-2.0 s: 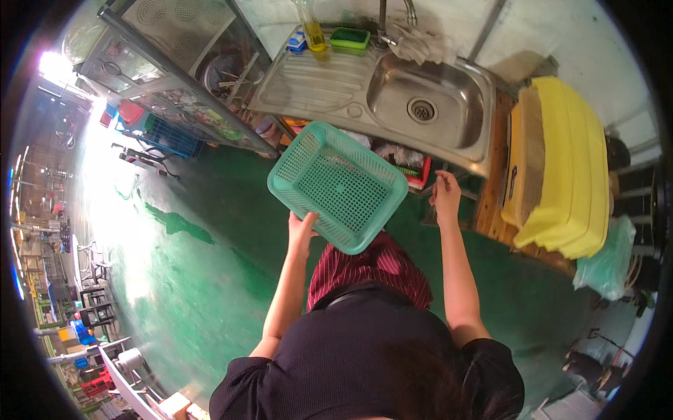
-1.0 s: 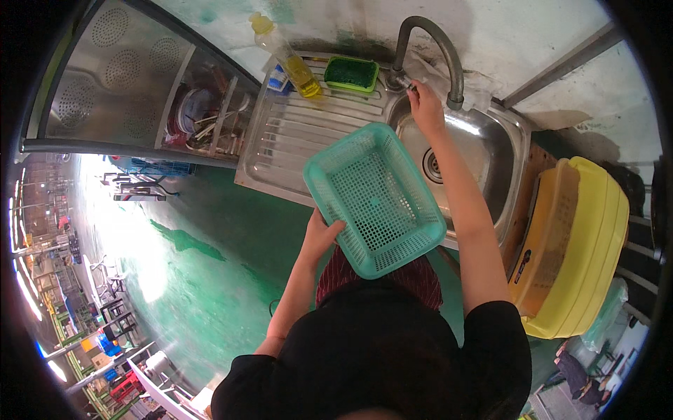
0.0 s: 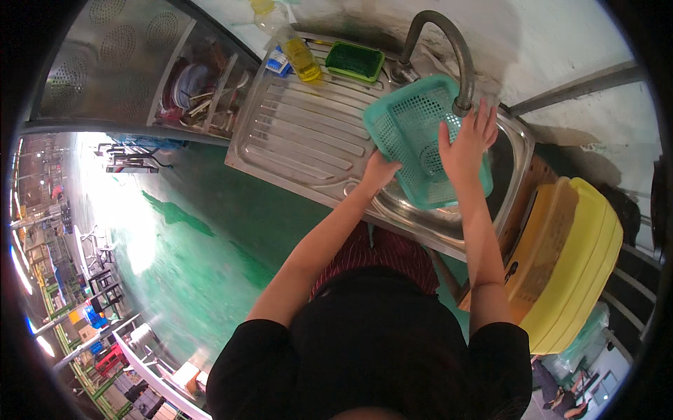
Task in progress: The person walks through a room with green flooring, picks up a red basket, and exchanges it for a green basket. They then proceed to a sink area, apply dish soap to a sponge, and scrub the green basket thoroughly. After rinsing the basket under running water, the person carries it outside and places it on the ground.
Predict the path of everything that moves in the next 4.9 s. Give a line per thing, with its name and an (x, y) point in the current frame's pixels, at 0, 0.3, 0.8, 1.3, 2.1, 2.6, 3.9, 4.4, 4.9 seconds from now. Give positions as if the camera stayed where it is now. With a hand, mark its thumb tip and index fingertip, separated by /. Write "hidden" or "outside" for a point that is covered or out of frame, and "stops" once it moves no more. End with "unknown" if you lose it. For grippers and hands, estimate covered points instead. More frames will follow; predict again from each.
green plastic basket: (426, 142) (445, 157) (433, 164) (441, 166) stops
dark green sponge: (354, 60) (354, 60) (353, 59) (416, 107) (410, 137) (431, 156) (411, 168) (404, 162) (414, 131)
yellow dish soap bottle: (290, 44) (290, 44) (290, 44) (290, 44) (317, 156) (345, 179) (339, 191) (324, 179) (307, 143)
left hand: (400, 164)/(396, 151) (416, 172)/(410, 160) (415, 176)/(411, 169) (305, 66)/(265, 56) (330, 151)/(340, 129) (374, 160)/(383, 166) (363, 177)/(367, 179) (338, 167)/(343, 151) (298, 134)/(284, 105)
right hand: (452, 122)/(469, 102) (394, 94)/(397, 86) (368, 61)/(372, 53) (432, 113)/(425, 108) (418, 136)/(418, 125) (436, 159)/(438, 149) (421, 168)/(415, 154) (418, 162)/(411, 149) (427, 135)/(420, 122)

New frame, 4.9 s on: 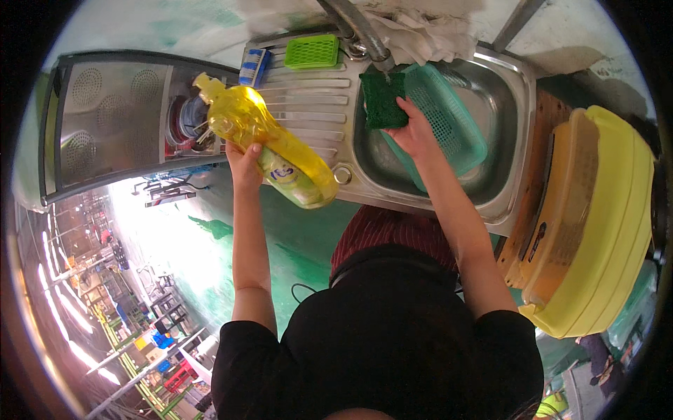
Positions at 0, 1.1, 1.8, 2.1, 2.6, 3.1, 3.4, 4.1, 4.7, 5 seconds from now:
dark green sponge: (384, 100) (433, 116) (400, 124) (421, 108) (407, 125) (430, 96) (419, 143) (407, 107) (442, 156) (432, 156)
yellow dish soap bottle: (271, 145) (253, 77) stops
left hand: (256, 141)/(244, 119) (364, 82)/(355, 71) (402, 148)/(390, 138) (413, 151)/(410, 139) (404, 149)/(400, 135) (410, 141)/(406, 129) (408, 136)/(404, 126) (396, 121)/(407, 126) (401, 144)/(392, 128) (405, 163)/(392, 137)
right hand: (399, 100)/(392, 88) (440, 116)/(440, 108) (411, 138)/(401, 122) (421, 123)/(415, 109) (414, 134)/(404, 122) (427, 109)/(419, 97) (421, 143)/(413, 131) (404, 111)/(400, 103) (438, 157)/(440, 150) (410, 141)/(410, 130)

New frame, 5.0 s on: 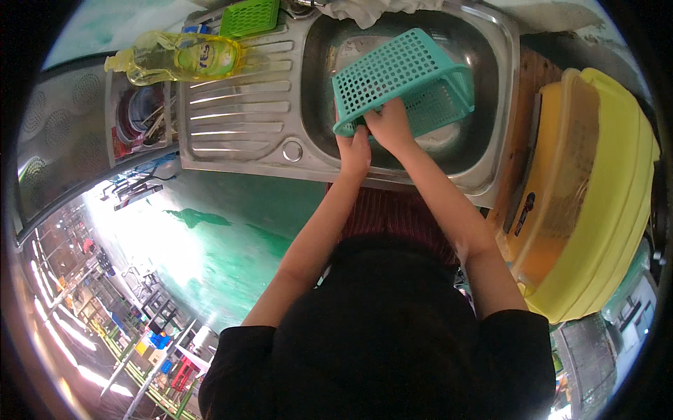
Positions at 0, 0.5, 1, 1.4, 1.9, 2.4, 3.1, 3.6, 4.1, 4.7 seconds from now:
green plastic basket: (404, 86) (416, 84) (427, 84) (430, 86) (429, 86) (434, 89) (436, 87) (434, 94) (428, 111) (395, 111)
dark green sponge: (398, 119) (379, 119) (374, 115) (360, 118) (359, 122) (397, 105) (398, 118) (449, 73) (417, 76) (408, 98)
left hand: (365, 131)/(347, 101) (390, 97)/(373, 35) (403, 95)/(408, 50) (405, 94)/(408, 50) (390, 95)/(405, 47) (398, 100)/(423, 45) (416, 97)/(418, 48) (407, 119)/(418, 62) (380, 145)/(396, 77) (344, 142)/(337, 89)
right hand: (370, 105)/(369, 92) (381, 124)/(381, 113) (373, 110)/(370, 102) (361, 87)/(358, 84) (359, 98)/(356, 93) (405, 99)/(404, 94) (393, 103)/(392, 100) (459, 53)/(440, 38) (410, 63)/(404, 51) (409, 94)/(407, 88)

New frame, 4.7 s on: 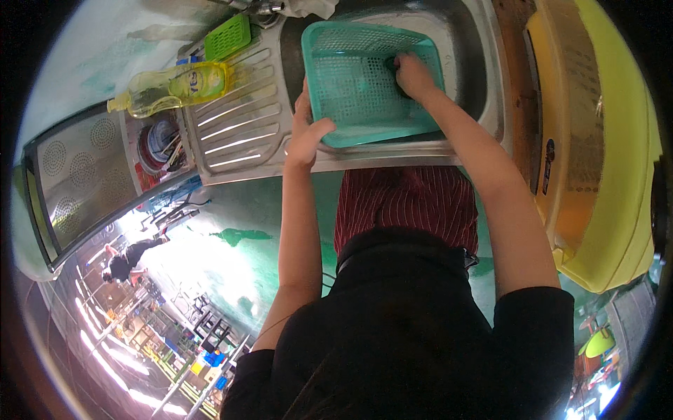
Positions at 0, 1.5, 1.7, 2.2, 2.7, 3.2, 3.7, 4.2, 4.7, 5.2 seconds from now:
green plastic basket: (370, 84) (365, 95) (362, 93) (360, 68) (356, 59) (369, 70) (370, 58) (364, 54) (365, 56) (370, 57)
dark green sponge: (397, 73) (341, 74) (380, 71) (353, 92) (363, 80) hidden hidden hidden hidden (383, 105)
left hand: (331, 127)/(315, 81) (323, 139)/(308, 103) (318, 136)/(306, 101) (301, 101)/(269, 81) (348, 87)/(299, 70) (364, 49)/(325, 12) (368, 61)/(341, 17) (376, 55)/(343, 12) stops
right hand: (397, 70)/(393, 64) (351, 79)/(344, 75) (386, 72)/(382, 68) (358, 83)/(349, 79) (370, 78)/(362, 71) (371, 43)/(364, 35) (369, 66)/(368, 59) (390, 48)/(385, 41) (383, 45)/(377, 37) (392, 103)/(383, 97)

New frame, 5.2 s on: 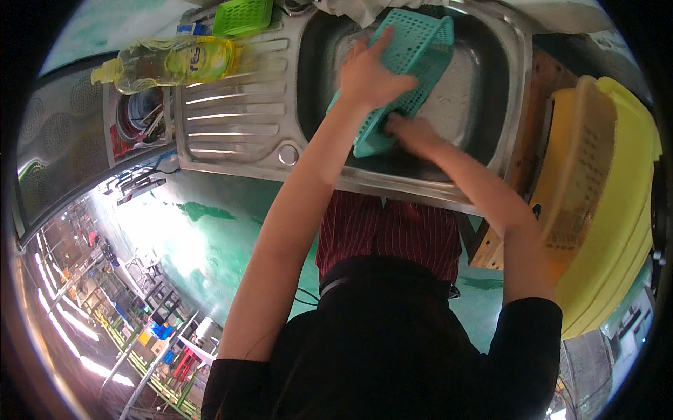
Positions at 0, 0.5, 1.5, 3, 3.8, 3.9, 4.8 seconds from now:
green plastic basket: (397, 82) (400, 75) (394, 86) (430, 89) (372, 88) (372, 87) (353, 91)
dark green sponge: (387, 124) (372, 124) hidden (390, 127) (442, 108) (430, 79) (372, 120)
left hand: (407, 84)/(388, 29) (405, 74)/(394, 23) (355, 57)/(360, 46) (376, 90)/(383, 68) (375, 85)/(380, 80) (368, 90)/(374, 84) (358, 112)/(368, 108)
right hand: (397, 125)/(389, 116) (387, 126)/(381, 122) (444, 98)/(442, 90) (391, 144)/(391, 141) (460, 113)/(457, 106) (437, 102)/(436, 96) (395, 128)/(387, 118)

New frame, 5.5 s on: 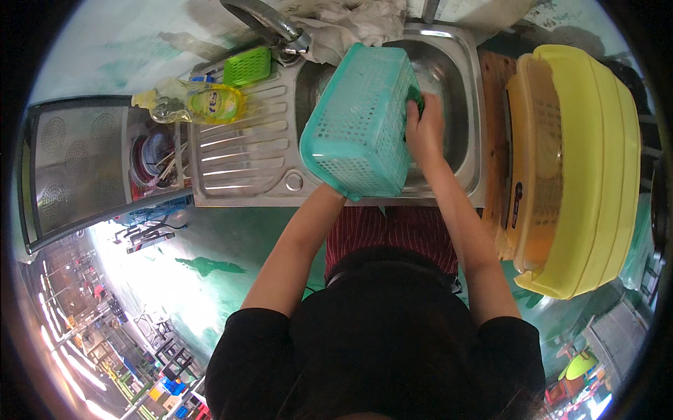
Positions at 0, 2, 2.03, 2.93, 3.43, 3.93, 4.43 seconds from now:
green plastic basket: (361, 122) (394, 137) (395, 132) (364, 108) (365, 115) (348, 99) (353, 101)
dark green sponge: (414, 103) (407, 86) (397, 87) (355, 103) (431, 139) (380, 91) (338, 148)
left hand: (364, 127)/(370, 126) (373, 149)/(387, 147) (371, 151)/(388, 149) (299, 122)/(349, 93) (307, 113)/(328, 97) (294, 129)/(314, 108) (300, 146)/(322, 125)
right hand: (403, 106)/(411, 98) (410, 92)/(410, 84) (406, 92)/(406, 83) (352, 128)/(334, 112) (441, 137)/(442, 118) (387, 116)/(385, 95) (339, 174)/(322, 165)

